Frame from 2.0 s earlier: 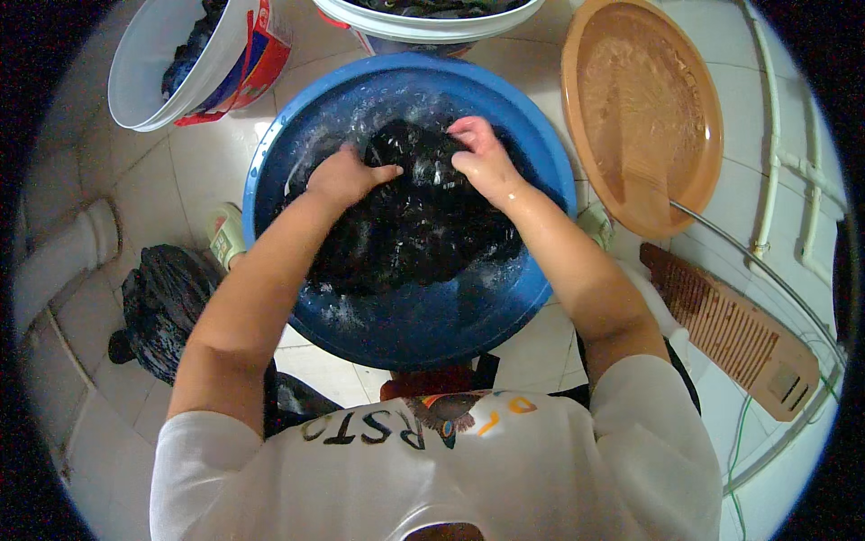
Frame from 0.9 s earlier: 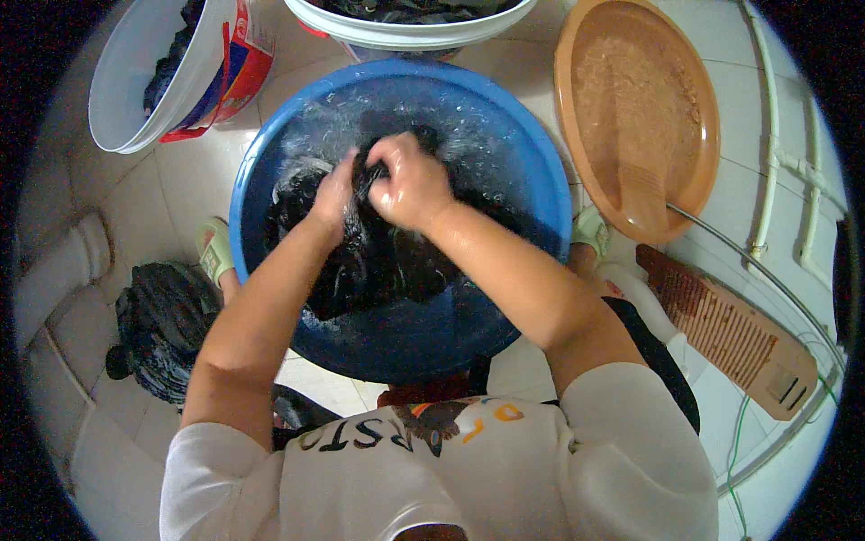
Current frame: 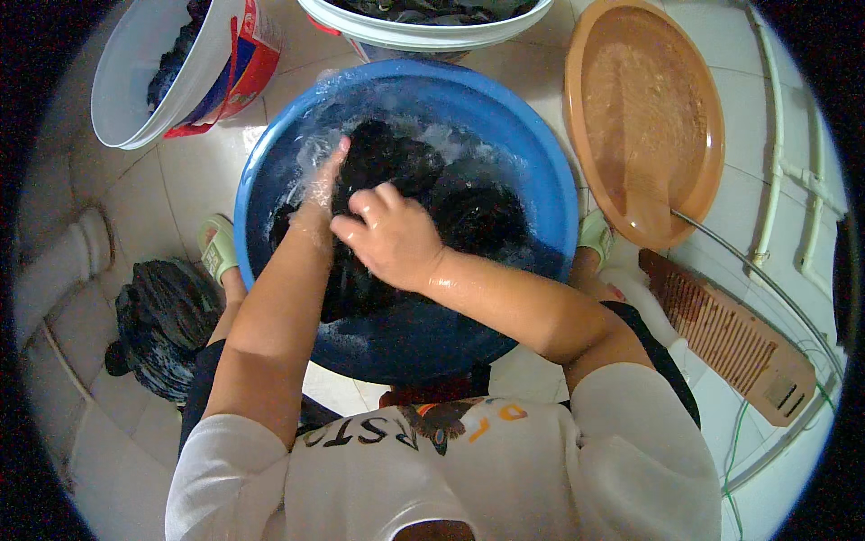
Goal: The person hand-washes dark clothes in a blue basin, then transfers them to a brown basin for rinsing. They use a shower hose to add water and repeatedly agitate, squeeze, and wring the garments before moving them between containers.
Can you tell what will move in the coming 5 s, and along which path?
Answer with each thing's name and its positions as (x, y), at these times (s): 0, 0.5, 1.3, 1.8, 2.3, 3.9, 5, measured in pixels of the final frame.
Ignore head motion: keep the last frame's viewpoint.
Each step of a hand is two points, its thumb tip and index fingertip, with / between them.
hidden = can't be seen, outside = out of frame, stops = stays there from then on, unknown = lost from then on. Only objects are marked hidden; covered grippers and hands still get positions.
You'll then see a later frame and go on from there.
black wet garment: (395, 203) (398, 227) (398, 252) (397, 254) (391, 254) (407, 208) (413, 238)
left hand: (349, 134)/(372, 137) (374, 166)/(347, 151) (400, 197)/(395, 175) (409, 187)/(398, 176) (416, 179)/(410, 147) (375, 218)/(376, 167) (395, 267)/(392, 206)
right hand: (358, 236)/(347, 228) (438, 174)/(457, 152) (408, 190)/(417, 167) (403, 186)/(414, 151) (418, 190)/(423, 159) (466, 194)/(484, 167) (430, 238)/(452, 224)

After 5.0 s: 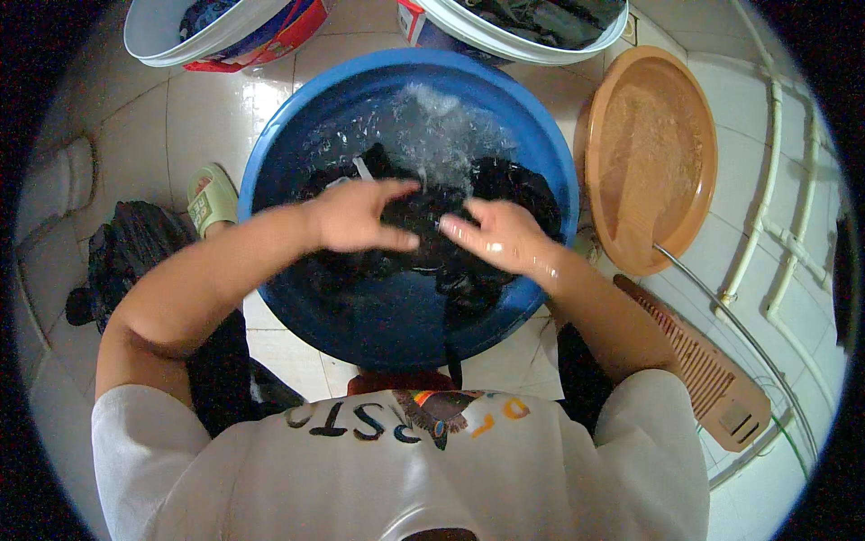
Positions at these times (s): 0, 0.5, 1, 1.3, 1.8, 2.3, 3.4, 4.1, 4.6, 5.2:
black wet garment: (426, 223) (418, 221) (410, 210) (428, 220) (421, 229) (417, 200) (433, 424) (423, 268) (424, 189) (482, 198)
left hand: (406, 248)/(409, 188) (403, 205)/(400, 158) (428, 128)/(390, 131) (425, 190)/(401, 160) (411, 215)/(394, 172) (385, 136)/(363, 131) (421, 512)/(428, 487) (327, 309)/(284, 235) (373, 429)/(342, 331) (427, 479)/(399, 388)
right hand: (445, 226)/(462, 217) (408, 209)/(428, 168) (418, 137)/(435, 126) (416, 271)/(425, 228) (424, 222)/(439, 171) (435, 141)/(454, 129) (499, 366)/(526, 286) (536, 207)/(558, 168) (454, 260)/(469, 224) (453, 240)/(474, 209)

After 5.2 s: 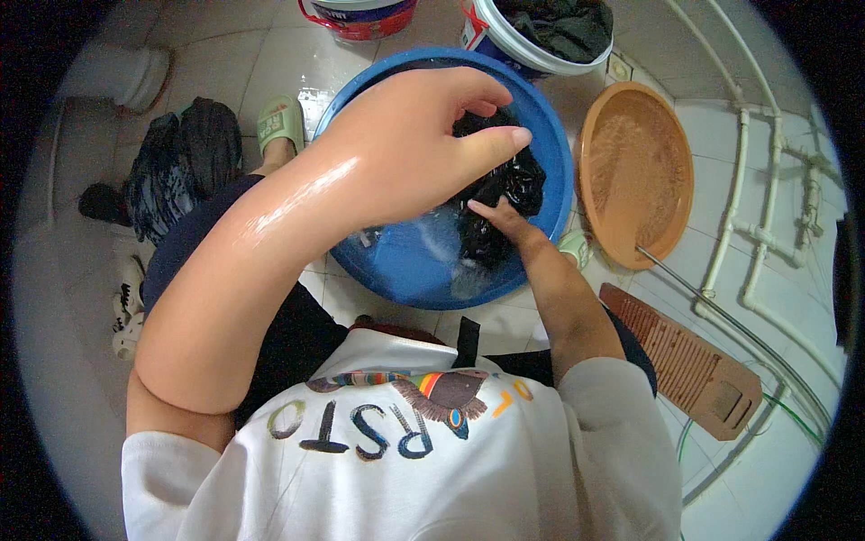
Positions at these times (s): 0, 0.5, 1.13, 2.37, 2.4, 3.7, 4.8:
black wet garment: (497, 183) (462, 187) (471, 200) (470, 156) (474, 157) (582, 104) (461, 156)
left hand: (510, 144)/(496, 104) (502, 110)/(488, 69) (422, 184)/(433, 154) (446, 215)/(464, 158) (446, 214)/(464, 158) (392, 131)/(393, 90) (451, 163)/(450, 137)
right hand: (470, 210)/(488, 195) (576, 196)/(571, 158) (585, 202)/(577, 145) (489, 223)/(493, 200) (492, 221)/(495, 200) unknown

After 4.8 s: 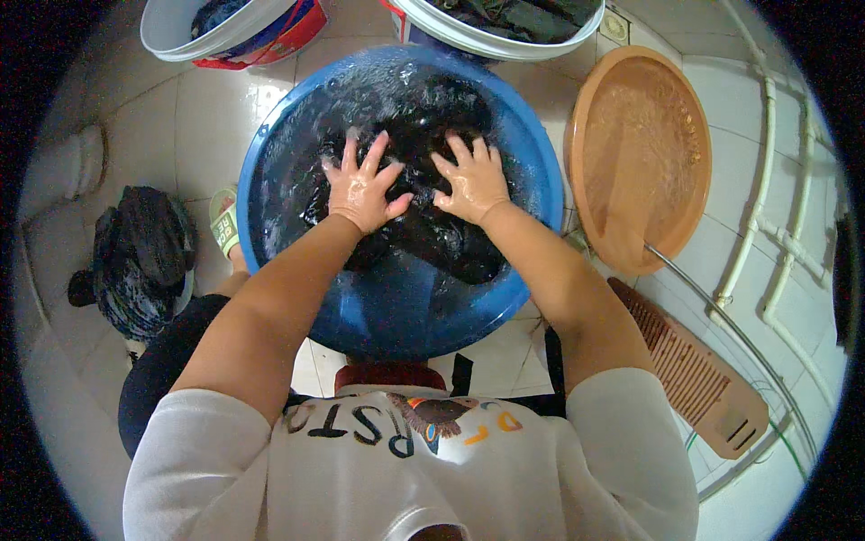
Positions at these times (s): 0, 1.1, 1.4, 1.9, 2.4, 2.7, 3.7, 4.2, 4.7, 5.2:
black wet garment: (416, 183) (414, 193) (412, 220) hidden outside (547, 403) (465, 396) (468, 287) (388, 368) (381, 284)
left hand: (405, 196)/(399, 162) (368, 230)/(362, 182) (343, 268)/(334, 207) (341, 240)/(263, 129) (330, 193)/(318, 142) (307, 188)/(341, 138) outside (160, 399)/(234, 283) unknown
right hand: (439, 195)/(436, 154) (479, 228)/(495, 210) (553, 234)/(580, 191) unknown

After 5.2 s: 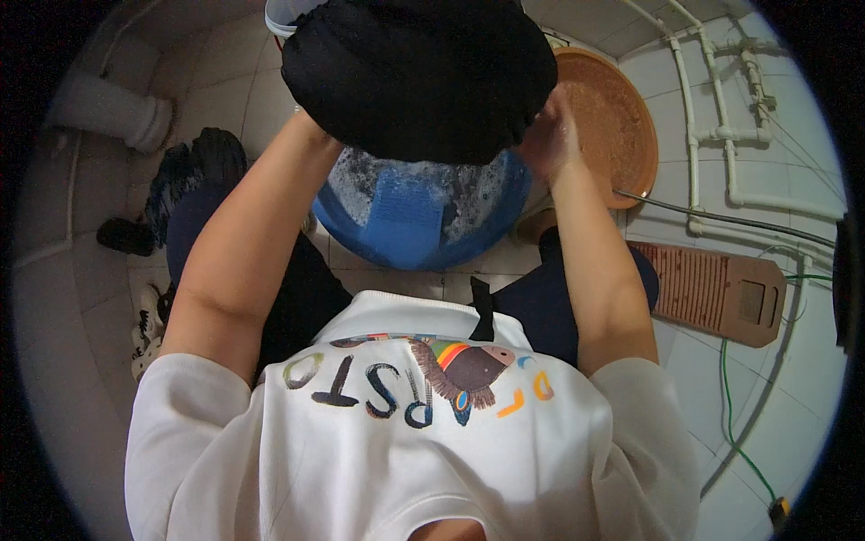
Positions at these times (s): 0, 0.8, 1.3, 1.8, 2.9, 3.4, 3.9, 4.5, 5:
black wet garment: (419, 78) (446, 135) (444, 129) (492, 89) (626, 124) (570, 115) stops
blue plastic basin: (419, 183) (419, 183) (419, 183) (419, 183) (419, 183) (415, 150) (393, 151) (370, 143) (312, 142)
right hand: (538, 91)/(512, 87) (481, 112)/(462, 90) (468, 117)/(450, 94) (454, 154)/(452, 117) (631, 144)/(610, 132) (439, 233)/(441, 217) (426, 262)/(420, 222) (433, 250)/(400, 219) (428, 208)/(402, 181)

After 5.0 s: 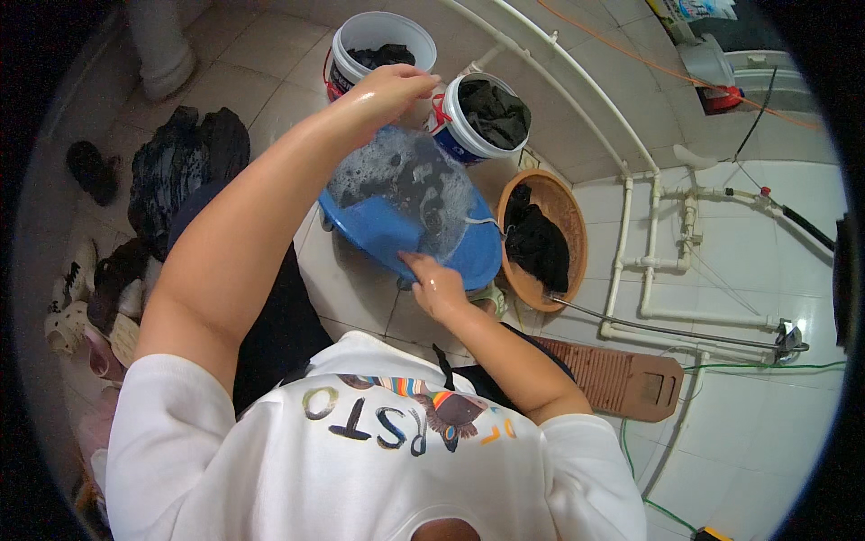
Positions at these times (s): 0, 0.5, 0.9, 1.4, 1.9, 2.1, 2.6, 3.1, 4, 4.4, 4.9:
blue plastic basin: (409, 210) (415, 183) (424, 184) (450, 188) (441, 223) (487, 222) (549, 249) (586, 266) (655, 229) (683, 267) (663, 253)
left hand: (438, 80)/(436, 86) (444, 78)/(440, 80) (443, 67)/(439, 77) (440, 77)/(435, 83) (390, 124)/(373, 137) (394, 147)/(382, 153) (397, 194)/(391, 190) (401, 202)/(394, 173) (478, 226)/(474, 220) (488, 251)/(476, 248) (487, 227)/(475, 227)
right hand: (420, 284)/(405, 255) (478, 191)/(484, 194) (505, 187)/(510, 197) (553, 208)/(536, 219) (522, 260)/(527, 263) (541, 282)/(544, 270) (544, 299)/(580, 292) (564, 311)/(563, 300) (586, 264)/(578, 263) (597, 273)/(594, 275) (599, 273)/(596, 274)

